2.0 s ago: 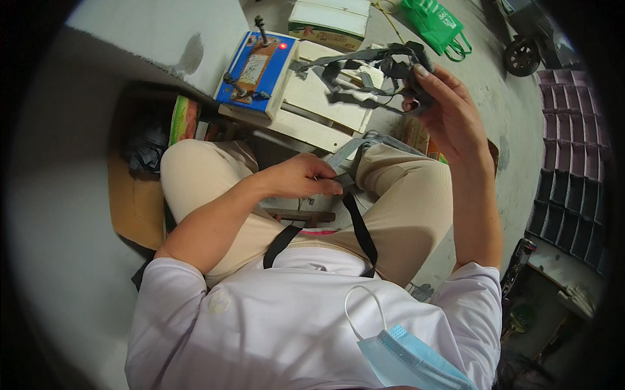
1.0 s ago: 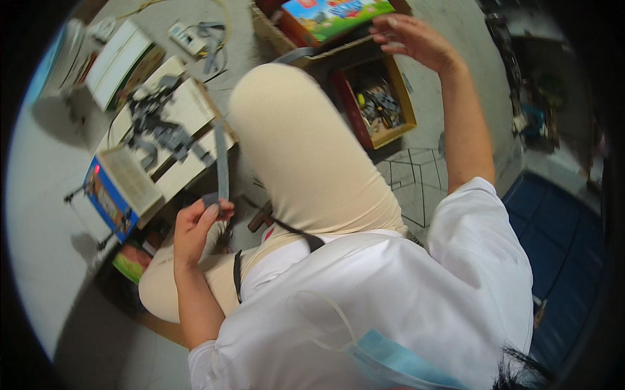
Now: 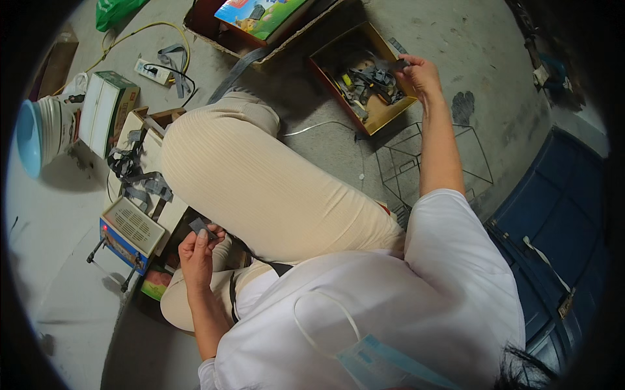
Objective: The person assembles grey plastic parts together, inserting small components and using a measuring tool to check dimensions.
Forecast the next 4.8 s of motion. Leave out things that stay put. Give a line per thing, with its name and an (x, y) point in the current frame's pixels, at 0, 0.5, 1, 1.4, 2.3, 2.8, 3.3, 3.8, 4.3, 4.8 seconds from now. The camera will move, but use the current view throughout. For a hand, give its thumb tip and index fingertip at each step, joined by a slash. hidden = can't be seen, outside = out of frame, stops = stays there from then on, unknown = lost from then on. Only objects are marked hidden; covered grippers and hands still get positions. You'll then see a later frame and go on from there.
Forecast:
long grey webbing strap: (202, 229) (203, 229) (211, 228) (208, 224) (220, 231) hidden hidden hidden hidden hidden
large bunch of grey strap scraps: (376, 81) (367, 83) (364, 80) (377, 80) (370, 79) (357, 83) (379, 83) (384, 64) (370, 78) (371, 81)
left hand: (202, 232)/(212, 228) (204, 231)/(213, 229) (212, 230)/(222, 228) (210, 228)/(220, 225) (218, 226)/(227, 226) (221, 226)/(226, 225) (223, 224)/(224, 217) (226, 223)/(230, 220) stops
right hand: (403, 66)/(397, 59) (363, 95)/(367, 95) (379, 71)/(376, 72) (412, 74)/(403, 59) (374, 68)/(381, 72) (371, 77)/(367, 76) (341, 68)/(339, 70) (403, 47)/(402, 44) (374, 105)/(379, 102) (378, 88)/(381, 92)

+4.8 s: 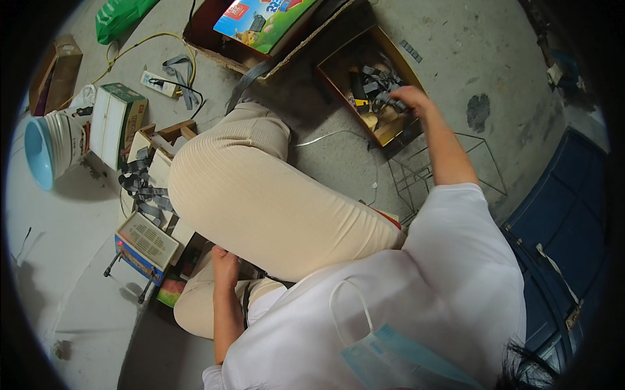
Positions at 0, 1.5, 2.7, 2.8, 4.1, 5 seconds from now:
long grey webbing strap: hidden (225, 237) hidden hidden (236, 225) (191, 260)
large bunch of grey strap scraps: (383, 88) (431, 97) (386, 79) (388, 81) (384, 67) (127, 290)
left hand: (238, 240)/(242, 237) (236, 236)/(244, 236) (243, 238)/(241, 231) (243, 238)/(242, 230) (237, 235)/(246, 235) (217, 282)/(227, 274)
right hand: (391, 94)/(394, 98) (435, 79)/(429, 82) (390, 79)/(397, 71) (393, 76)/(401, 70) (408, 54)/(405, 49) (125, 223)/(128, 213)

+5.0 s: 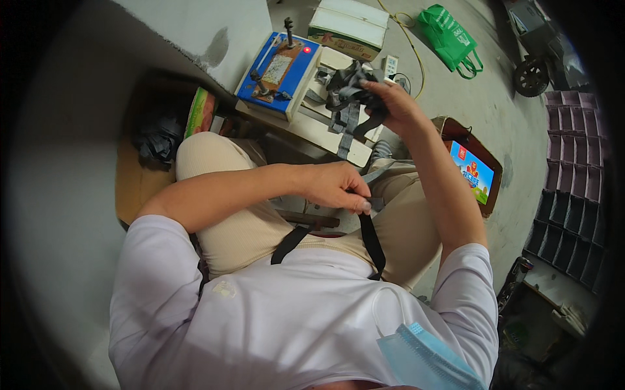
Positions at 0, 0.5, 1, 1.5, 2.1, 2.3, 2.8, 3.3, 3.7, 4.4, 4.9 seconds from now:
long grey webbing strap: (375, 176) (367, 167) (358, 161) (358, 173) (343, 116) (348, 114) (350, 105) (336, 82) (303, 57) (287, 47) (282, 44)
large bunch of grey strap scraps: (353, 90) (329, 80) (314, 99) stops
short dark grey strap piece: hidden (360, 115) (338, 118) (329, 129) (362, 86) (346, 87) (345, 78) (327, 45) hidden hidden hidden
left hand: (365, 208)/(363, 212) (360, 176)/(361, 187) (355, 167)/(356, 178) (353, 190)/(354, 199) (333, 89)/(346, 90) (325, 76)/(343, 82) (332, 74)/(348, 84) (322, 56)/(331, 54) (257, 20)/(274, 25) (220, 40)/(220, 45) (214, 39)/(217, 40)
right hand: (367, 82)/(368, 84) (359, 78)/(357, 83) (379, 79)/(375, 81) (339, 135)/(335, 125) (367, 84)/(364, 83) (353, 84)/(352, 91) (348, 80)/(347, 89) (333, 79)/(326, 68) (312, 67)/(310, 72) (325, 51)/(322, 61) (329, 46)/(318, 41)

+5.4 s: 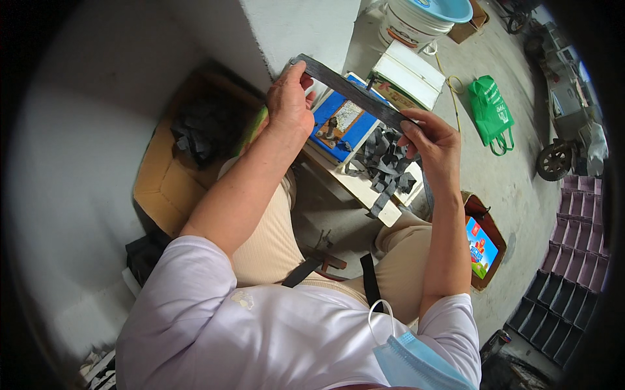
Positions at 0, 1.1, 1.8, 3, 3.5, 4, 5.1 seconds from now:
long grey webbing strap: (366, 100) (358, 106) (363, 125) (376, 130) (407, 128) (444, 180) (459, 169)
cut grey strap lengths: hidden hidden hidden (351, 130) (317, 111) (206, 134) hidden
left hand: (301, 65)/(304, 65) (299, 76)/(301, 80) (297, 76)/(298, 81) (339, 103)/(349, 106) (292, 84)/(306, 84) (194, 123)/(197, 123) (426, 150)/(425, 147)
right hand: (406, 124)/(402, 113) (398, 122)/(398, 130) (387, 134)/(386, 141) (393, 138)/(387, 139) (419, 137)/(414, 142) (455, 175)/(456, 184) (460, 171)/(453, 166)

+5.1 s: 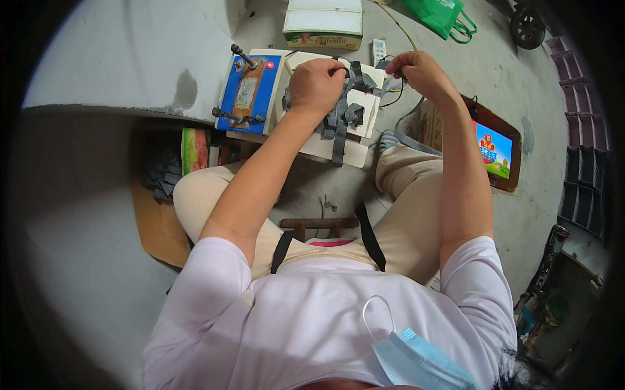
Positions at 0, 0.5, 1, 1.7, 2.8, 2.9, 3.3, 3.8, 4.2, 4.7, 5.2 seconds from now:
long grey webbing strap: (395, 70) (386, 103) (418, 110) (392, 132) (345, 126) (344, 125) (345, 125) (344, 128) (349, 131) (318, 66) (290, 84)
frayed grey strap piece: (347, 83) (334, 66) (370, 64) (347, 118) (254, 89) (251, 86) (259, 92) (280, 67) (271, 86) (273, 91) (267, 93)
left hand: (342, 72)/(342, 70) (317, 30)/(318, 17) (323, 98)/(321, 97) (331, 116)/(334, 104) (201, 83)/(206, 86) (204, 82)/(208, 86) (218, 84)/(220, 87) (254, 145)/(257, 137) (253, 80)/(259, 86) (265, 85)/(277, 90) (254, 78)/(280, 84)
right hand: (398, 71)/(388, 71) (344, 91)/(351, 92) (430, 47)/(410, 42) (346, 95)/(354, 103) (266, 80)/(274, 88) (264, 78)/(271, 85) (267, 88)/(275, 92) (302, 74)/(299, 76) (302, 86)/(291, 78) (316, 65)/(312, 65) (296, 77)/(290, 83)

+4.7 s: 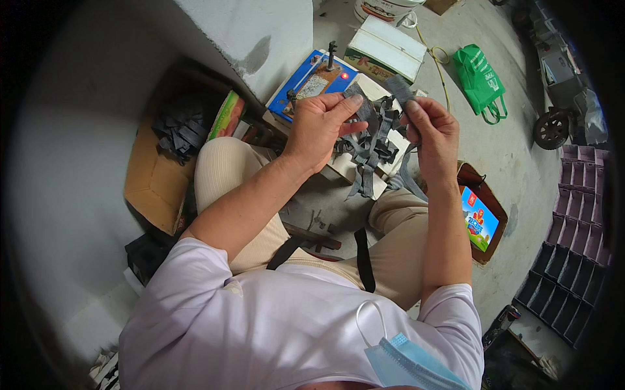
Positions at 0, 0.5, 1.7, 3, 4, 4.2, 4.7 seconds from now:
long grey webbing strap: (405, 107) (380, 111) (329, 78) (361, 110) (358, 103) (339, 91) (319, 79)
cut grey strap length: hidden hidden hidden (276, 63) (307, 92) (268, 68) hidden
left hand: (357, 99)/(364, 109) (358, 89)/(374, 107) (271, 48)/(275, 50) (258, 53)/(263, 56) (336, 80)/(335, 88) (294, 55)/(291, 66) (266, 51)/(257, 61)
right hand: (406, 106)/(400, 103) (387, 107)/(375, 108) (351, 91)/(352, 100) (353, 94)/(352, 100) (366, 106)/(363, 107) (358, 116)/(358, 116) (349, 94)/(349, 101)

